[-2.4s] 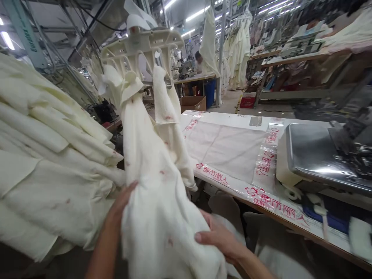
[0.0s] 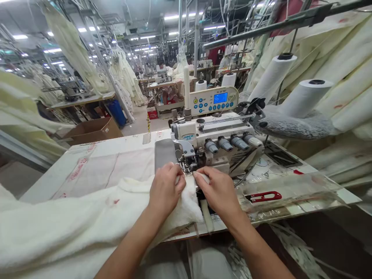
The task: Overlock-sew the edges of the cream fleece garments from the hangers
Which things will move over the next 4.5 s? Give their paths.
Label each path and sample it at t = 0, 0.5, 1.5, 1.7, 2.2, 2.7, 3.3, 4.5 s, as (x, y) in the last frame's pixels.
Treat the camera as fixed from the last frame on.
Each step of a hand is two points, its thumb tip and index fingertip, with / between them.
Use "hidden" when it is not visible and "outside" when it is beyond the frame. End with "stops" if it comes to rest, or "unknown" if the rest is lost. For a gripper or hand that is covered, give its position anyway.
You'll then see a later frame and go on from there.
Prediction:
cream fleece garment: (87, 225) (90, 231) (83, 232) (78, 233) (84, 228) (84, 237) (81, 245) (31, 236)
left hand: (181, 175)/(181, 179) (179, 173)/(181, 176) (180, 172)/(179, 175) (178, 169)/(177, 173) (187, 202)/(190, 190) (200, 224)/(207, 218) (179, 213)/(192, 196) (139, 192)/(149, 171)
right hand: (197, 173)/(195, 177) (201, 173)/(201, 174) (198, 192)/(199, 202) (200, 190)/(202, 203) (200, 208)/(198, 203) (205, 220)/(202, 223) (214, 214)/(206, 213) (190, 212)/(185, 208)

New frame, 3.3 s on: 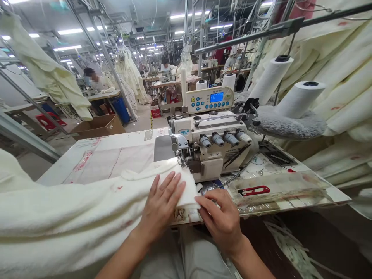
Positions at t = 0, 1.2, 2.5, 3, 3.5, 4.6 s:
cream fleece garment: (87, 221) (24, 224) (47, 44) stops
left hand: (173, 199)/(185, 185) (139, 180)/(148, 162) unknown
right hand: (204, 199)/(196, 198) (182, 197)/(178, 194) unknown

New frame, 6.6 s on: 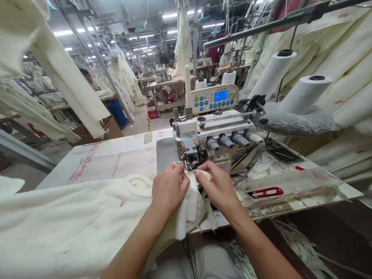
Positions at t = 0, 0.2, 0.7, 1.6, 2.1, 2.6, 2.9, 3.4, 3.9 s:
cream fleece garment: (87, 225) (80, 226) (91, 220) (96, 220) (93, 218) (92, 221) (88, 229) (82, 236) (97, 226)
left hand: (182, 175)/(182, 177) (182, 174)/(182, 178) (182, 171)/(183, 175) (182, 173)/(181, 176) (182, 167)/(179, 172) (189, 217)/(199, 203) (200, 221)/(207, 218) (202, 222)/(210, 217) (180, 209)/(193, 194)
right hand: (198, 172)/(199, 174) (199, 171)/(200, 172) (201, 169)/(199, 170) (203, 188)/(201, 184) (201, 188)/(202, 194) (201, 215)/(198, 207) (203, 225)/(205, 236) (218, 214)/(210, 203) (215, 205)/(207, 203)

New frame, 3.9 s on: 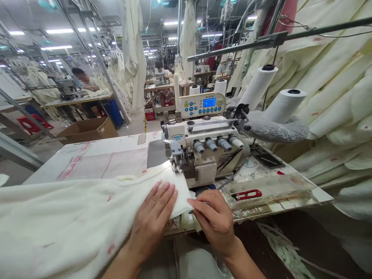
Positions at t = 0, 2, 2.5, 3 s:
cream fleece garment: (81, 225) (3, 211) stops

